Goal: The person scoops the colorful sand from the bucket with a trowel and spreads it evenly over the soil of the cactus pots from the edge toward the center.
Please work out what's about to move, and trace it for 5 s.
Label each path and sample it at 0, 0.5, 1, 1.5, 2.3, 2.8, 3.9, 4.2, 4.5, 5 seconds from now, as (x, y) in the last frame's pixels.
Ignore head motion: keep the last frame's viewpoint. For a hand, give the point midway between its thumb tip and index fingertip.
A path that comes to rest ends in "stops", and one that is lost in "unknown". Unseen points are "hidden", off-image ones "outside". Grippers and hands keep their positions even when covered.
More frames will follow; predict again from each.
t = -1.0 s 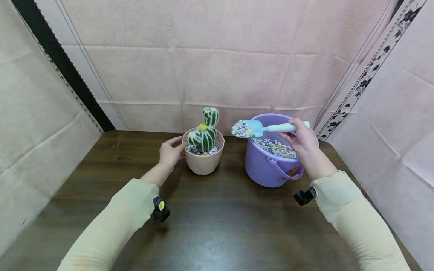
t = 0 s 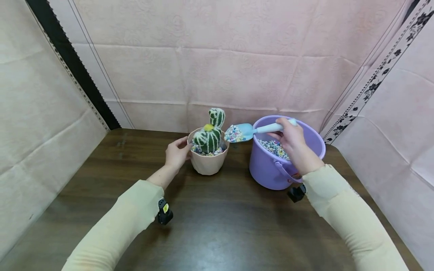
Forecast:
light blue trowel: (254, 131) (252, 131) (251, 130) (251, 130) (249, 129) (248, 125) (245, 125) (243, 124) (242, 124) (256, 121)
right hand: (276, 120) (273, 119) (272, 118) (271, 117) (265, 116) (265, 114) (259, 114) (257, 114) (255, 115) (273, 109)

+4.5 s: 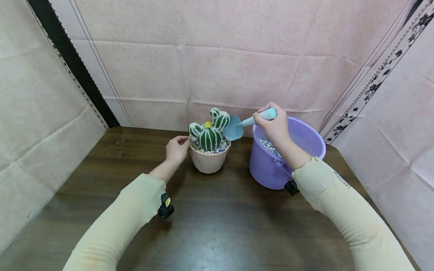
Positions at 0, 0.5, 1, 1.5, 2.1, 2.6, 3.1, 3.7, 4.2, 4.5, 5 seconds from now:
light blue trowel: (243, 123) (257, 120) (286, 115) (299, 121) (300, 129) (296, 142) (292, 149) (287, 146) (288, 137) (289, 135) (295, 131)
left hand: (189, 138) (184, 137) (209, 145) (244, 142) (259, 133) stops
right hand: (255, 114) (274, 109) (309, 105) (323, 113) (318, 119) (304, 133) (302, 136) (305, 132) (312, 126) (313, 125) (321, 123)

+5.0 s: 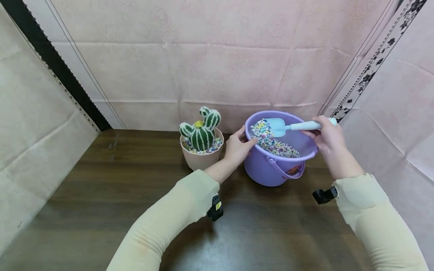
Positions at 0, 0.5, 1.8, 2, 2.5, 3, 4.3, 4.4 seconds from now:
light blue trowel: (287, 127) (291, 128) (281, 125) (279, 125) (276, 125) (270, 126) (248, 128) (248, 128)
left hand: (249, 131) (247, 134) (178, 141) (183, 141) (179, 138) (182, 140) stops
right hand: (313, 117) (317, 120) (308, 116) (306, 116) (302, 117) (295, 116) (270, 116) (268, 115)

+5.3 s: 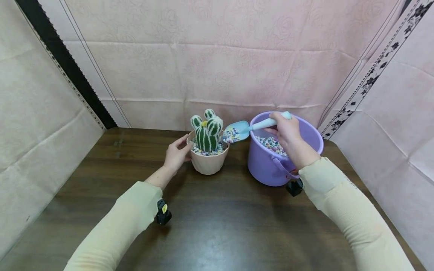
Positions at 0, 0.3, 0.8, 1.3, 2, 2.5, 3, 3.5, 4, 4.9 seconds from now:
light blue trowel: (251, 128) (251, 128) (250, 127) (250, 128) (248, 126) (244, 124) (238, 122) (238, 121) (262, 113) (297, 122)
left hand: (189, 138) (189, 138) (191, 144) (190, 143) (187, 139) (186, 139) (186, 136) (185, 135) (183, 138) (229, 145)
right hand: (270, 115) (270, 115) (269, 115) (268, 114) (265, 113) (260, 112) (248, 111) (249, 110) (283, 101) (316, 110)

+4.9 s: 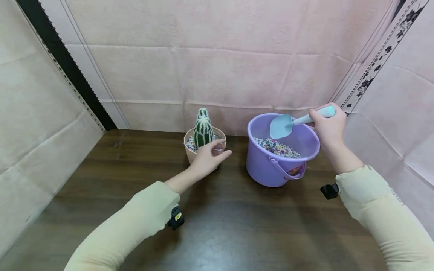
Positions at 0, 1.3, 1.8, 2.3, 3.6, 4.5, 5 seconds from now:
light blue trowel: (294, 123) (282, 146) (279, 139) (282, 133) (289, 125) (276, 118) (272, 121)
left hand: (227, 145) (252, 131) (251, 132) (251, 132) (232, 143) (185, 138) (188, 139)
right hand: (311, 111) (294, 131) (299, 126) (307, 123) (316, 117) (301, 109) (296, 113)

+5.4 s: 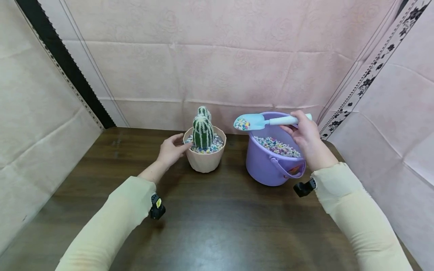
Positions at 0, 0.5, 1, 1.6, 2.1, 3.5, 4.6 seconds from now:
light blue trowel: (266, 122) (257, 125) (249, 124) (243, 125) (242, 123) (239, 119) (250, 115)
right hand: (291, 113) (281, 114) (270, 113) (262, 112) (259, 109) (252, 107) (268, 101)

